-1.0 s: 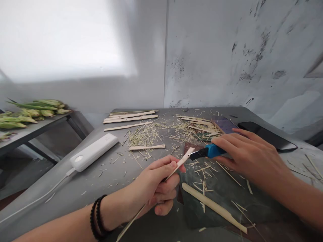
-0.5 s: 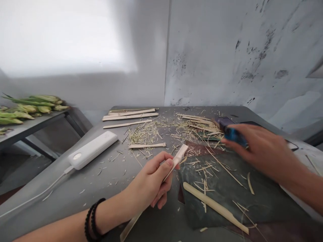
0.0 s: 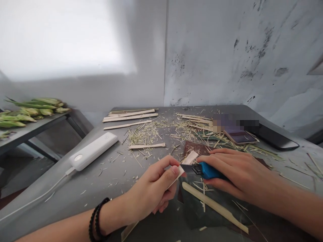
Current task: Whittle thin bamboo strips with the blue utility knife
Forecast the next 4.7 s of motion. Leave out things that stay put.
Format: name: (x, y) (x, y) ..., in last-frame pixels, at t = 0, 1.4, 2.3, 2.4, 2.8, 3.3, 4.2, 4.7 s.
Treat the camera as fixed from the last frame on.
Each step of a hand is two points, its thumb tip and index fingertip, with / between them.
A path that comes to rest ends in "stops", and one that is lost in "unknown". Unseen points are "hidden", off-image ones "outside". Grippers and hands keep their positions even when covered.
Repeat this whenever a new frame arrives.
blue utility knife: (206, 170) (207, 166) (209, 154) (210, 154) (215, 153) (231, 136) (211, 153) (210, 155)
thin whittled bamboo strip: (163, 191) (164, 189) (160, 189) (160, 190) (161, 190) (148, 181) (141, 144) (144, 152)
left hand: (179, 165)/(182, 177) (179, 164)/(179, 181) (178, 164)/(178, 179) (178, 163)/(178, 178) (181, 163)/(182, 179) (170, 154)/(169, 173) (151, 144)/(161, 139) (156, 151)/(160, 149)
right hand: (206, 178)/(199, 163) (207, 175)/(210, 163) (211, 165)/(211, 152) (212, 163)/(212, 150) (216, 161)/(215, 149) (230, 141)/(229, 133) (210, 160)/(207, 151) (210, 161)/(206, 153)

